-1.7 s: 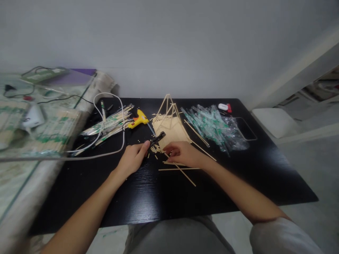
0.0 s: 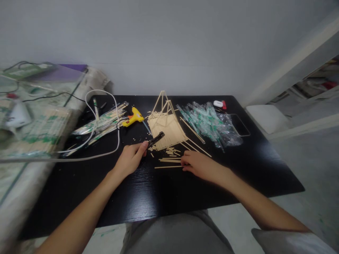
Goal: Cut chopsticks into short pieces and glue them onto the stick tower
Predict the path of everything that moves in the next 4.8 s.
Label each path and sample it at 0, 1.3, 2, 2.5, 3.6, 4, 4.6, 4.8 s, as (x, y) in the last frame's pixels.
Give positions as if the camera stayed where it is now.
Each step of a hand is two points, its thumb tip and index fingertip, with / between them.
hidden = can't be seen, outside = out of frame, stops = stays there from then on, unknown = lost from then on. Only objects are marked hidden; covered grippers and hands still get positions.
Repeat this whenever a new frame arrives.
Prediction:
black cutting pliers: (154, 141) (152, 147) (155, 150) stops
bare wooden chopstick: (177, 162) (170, 146) hidden hidden (171, 150) (171, 149) (175, 157) (177, 159)
left hand: (147, 142)/(144, 158) (151, 152)/(150, 146) (155, 154)/(153, 151) (155, 154)/(153, 154) (148, 156)/(147, 158) (149, 155)/(147, 157) (149, 156)/(150, 156) (149, 157)/(152, 156)
right hand: (184, 168)/(183, 167) (165, 147)/(161, 147) (167, 147)/(167, 156) (167, 147)/(169, 157) (166, 147)/(163, 154) (163, 149)/(164, 151) (165, 149)/(167, 158) (165, 151)/(163, 156)

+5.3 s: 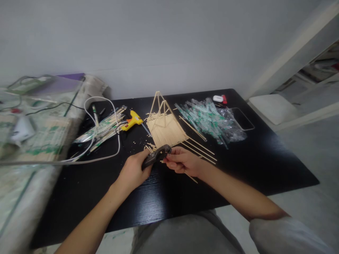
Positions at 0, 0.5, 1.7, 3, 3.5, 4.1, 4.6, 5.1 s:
black cutting pliers: (155, 156) (154, 154) (154, 153) (153, 150) (154, 150) (154, 150) (149, 145) (132, 143)
bare wooden chopstick: (201, 151) (201, 151) (201, 151) (201, 151) (201, 151) (201, 151) (201, 151) (193, 149)
left hand: (150, 162)/(153, 162) (150, 160)/(151, 162) (149, 160)/(149, 163) (147, 156)/(148, 150) (147, 156)/(147, 149) (147, 156)/(146, 157) (157, 154)/(155, 162) (149, 151)/(148, 151)
right hand: (166, 156)/(165, 162) (165, 152)/(165, 159) (165, 151)/(165, 158) (165, 147)/(162, 154) (164, 148)/(163, 155) (164, 147)/(161, 155) (170, 143)/(167, 141) (192, 142)/(196, 144)

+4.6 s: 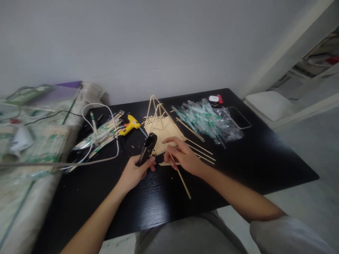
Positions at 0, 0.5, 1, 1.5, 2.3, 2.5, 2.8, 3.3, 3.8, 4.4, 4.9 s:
black cutting pliers: (147, 148) (129, 147) (119, 145) (122, 145) (143, 141) (137, 141) (138, 151) (134, 159) (137, 161) (130, 160) (137, 164)
bare wooden chopstick: (200, 151) (192, 150) (160, 167) (160, 168) (156, 159) (155, 157) (156, 160) (153, 160) (153, 160) (153, 160) hidden
bare wooden chopstick: (180, 175) (179, 163) (179, 163) hidden hidden hidden hidden hidden hidden hidden hidden
bare wooden chopstick: hidden (179, 165) (179, 165) (178, 166) (157, 162) (157, 160) (158, 162) (154, 162) stops
left hand: (155, 157)/(154, 165) (147, 155)/(146, 154) (137, 148)/(136, 151) (138, 148)/(138, 152) (152, 145)/(148, 147) (153, 149)/(149, 147) (155, 159)/(152, 155) (151, 163)/(152, 159) (151, 165)/(152, 161) (128, 170)/(130, 158) (124, 174)/(127, 158)
right hand: (167, 145)/(165, 143) (189, 144)/(194, 145) (189, 166)/(186, 165) (188, 164)/(183, 166) (157, 168)/(154, 167) (157, 166)/(155, 165) (157, 167)/(157, 169) (155, 170)/(157, 173) (154, 169)/(153, 170) stops

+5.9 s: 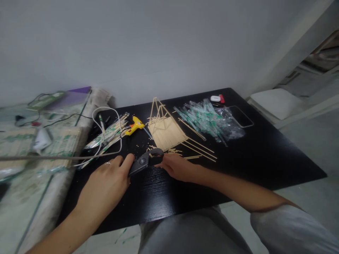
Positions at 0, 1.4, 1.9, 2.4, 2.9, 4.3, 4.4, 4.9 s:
black cutting pliers: (142, 162) (154, 143) (157, 149) (158, 148) (159, 148) (160, 148) (161, 148) (162, 156)
bare wooden chopstick: hidden (184, 156) (198, 150) stops
bare wooden chopstick: (158, 157) (183, 153) (169, 148) (169, 147) (169, 147) (168, 147) (169, 147) (185, 174)
left hand: (120, 171)/(128, 164) (152, 151)/(153, 157) (155, 155)/(154, 158) (158, 155)/(157, 158) (158, 155)/(155, 160) (155, 154)/(156, 159) (155, 154)/(156, 160) (160, 158)/(156, 169)
right hand: (156, 165)/(158, 168) (183, 147)/(181, 148) (163, 148)/(163, 150) (165, 146)/(167, 154) (165, 146)/(167, 153) (164, 148)/(166, 154) (164, 148)/(166, 153) (168, 159)/(165, 150)

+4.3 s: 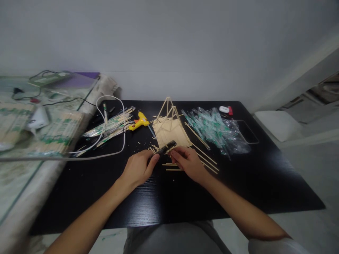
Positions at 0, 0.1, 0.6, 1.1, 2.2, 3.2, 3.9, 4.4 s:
black cutting pliers: (164, 150) (164, 149) (164, 159) (159, 145) (154, 145) (155, 147) (157, 148) (158, 149)
bare wooden chopstick: (174, 150) (174, 150) (188, 182) (191, 180) (166, 158) (178, 170) (179, 166) (179, 166)
left hand: (157, 155)/(157, 160) (158, 155)/(156, 161) (162, 160)/(156, 171) (153, 149)/(145, 161) (161, 156)/(159, 160) (159, 155)/(157, 159) (161, 157)/(158, 161) (161, 157)/(158, 162)
right hand: (170, 151)/(170, 157) (170, 151)/(169, 157) (173, 163)/(170, 153) (173, 157)/(169, 141) (161, 160)/(163, 155) (179, 175)/(178, 176) (182, 167)/(181, 166) (181, 168)/(180, 168)

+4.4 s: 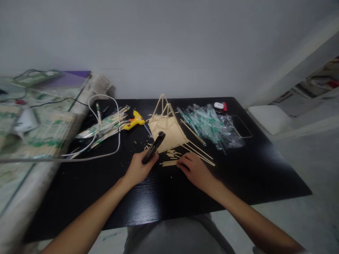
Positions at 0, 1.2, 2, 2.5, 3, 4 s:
black cutting pliers: (154, 147) (148, 141) (117, 138) (119, 139) (127, 140) (147, 144)
left hand: (158, 155)/(155, 160) (149, 148)/(146, 153) (107, 147)/(106, 143) (112, 146)/(108, 143) unknown
right hand: (178, 165)/(177, 165) (170, 169)/(173, 176) (167, 176)/(171, 181) (209, 135)/(213, 138) (240, 127)/(242, 126) (184, 153)/(186, 155)

